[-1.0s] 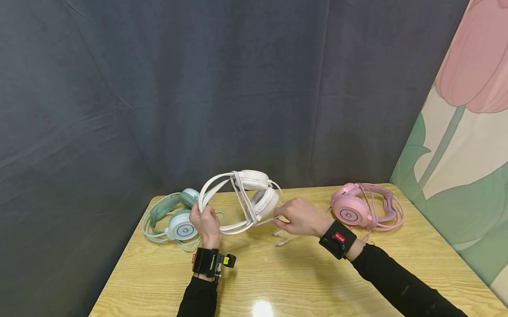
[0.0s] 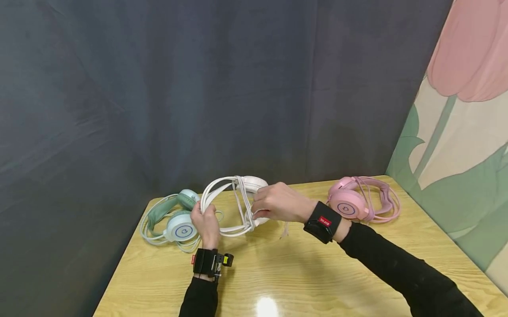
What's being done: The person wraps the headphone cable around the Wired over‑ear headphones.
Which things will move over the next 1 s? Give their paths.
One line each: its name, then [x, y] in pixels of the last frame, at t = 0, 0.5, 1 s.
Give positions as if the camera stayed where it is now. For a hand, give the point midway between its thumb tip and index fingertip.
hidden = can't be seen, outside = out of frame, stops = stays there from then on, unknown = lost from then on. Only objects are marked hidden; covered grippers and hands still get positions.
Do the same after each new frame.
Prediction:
white wired headphones: [239, 205] [241, 206] [252, 208]
right hand: [261, 218] [265, 198] [265, 187]

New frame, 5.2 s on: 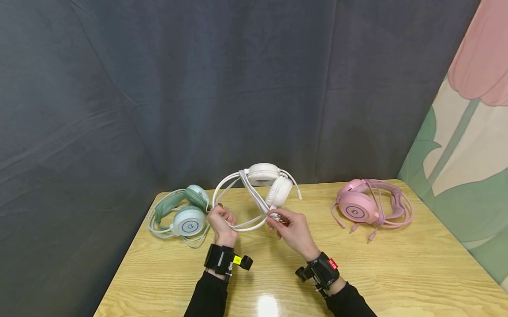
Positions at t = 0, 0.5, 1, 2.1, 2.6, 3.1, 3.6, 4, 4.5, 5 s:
white wired headphones: [254, 195] [263, 202] [261, 204] [275, 191] [289, 188] [295, 191] [296, 197] stops
left hand: [229, 213] [240, 215] [245, 215] [292, 177] [321, 194] [304, 206] [305, 210] [308, 212] [308, 210] [284, 212]
right hand: [273, 219] [277, 218] [277, 218] [299, 214] [309, 206] [312, 205] [322, 206] [327, 208] [321, 211] [315, 206]

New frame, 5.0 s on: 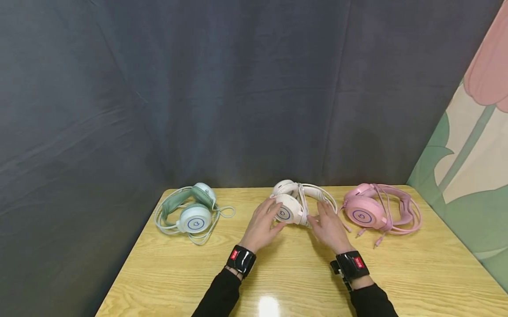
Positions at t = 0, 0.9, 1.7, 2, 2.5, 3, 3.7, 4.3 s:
mint green wired headphones: [186, 210] [186, 210] [192, 212] [193, 212] [198, 213] [215, 212] [229, 215] [250, 229]
left hand: [289, 213] [218, 209] [210, 214] [211, 218] [217, 224] [236, 217] [252, 214] [240, 209]
right hand: [321, 209] [322, 216] [311, 219] [310, 219] [303, 218] [262, 238] [253, 230] [276, 220]

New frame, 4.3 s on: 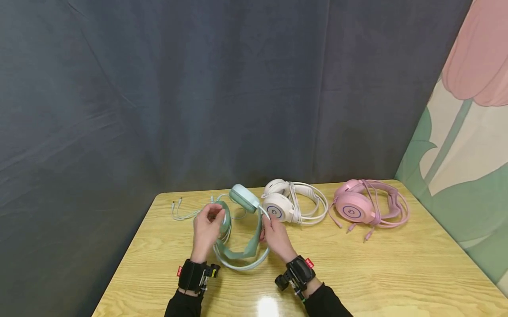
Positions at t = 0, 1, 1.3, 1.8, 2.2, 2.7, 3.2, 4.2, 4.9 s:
mint green wired headphones: [241, 228] [251, 221] [248, 212] [258, 210] [268, 206] [270, 205] [266, 204] [278, 195] [284, 193]
left hand: [231, 209] [234, 208] [230, 206] [239, 205] [235, 202] [238, 200] [239, 199] [270, 224] [267, 222]
right hand: [267, 218] [281, 205] [277, 210] [293, 210] [306, 206] [308, 204] [298, 207] [315, 202] [323, 193]

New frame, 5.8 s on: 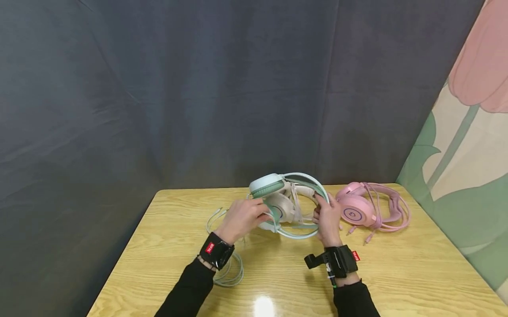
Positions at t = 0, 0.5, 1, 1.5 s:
mint green wired headphones: [288, 206] [286, 214] [283, 219] [285, 222]
left hand: [276, 217] [265, 184] [271, 182] [256, 176]
right hand: [321, 195] [318, 199] [318, 205] [322, 206]

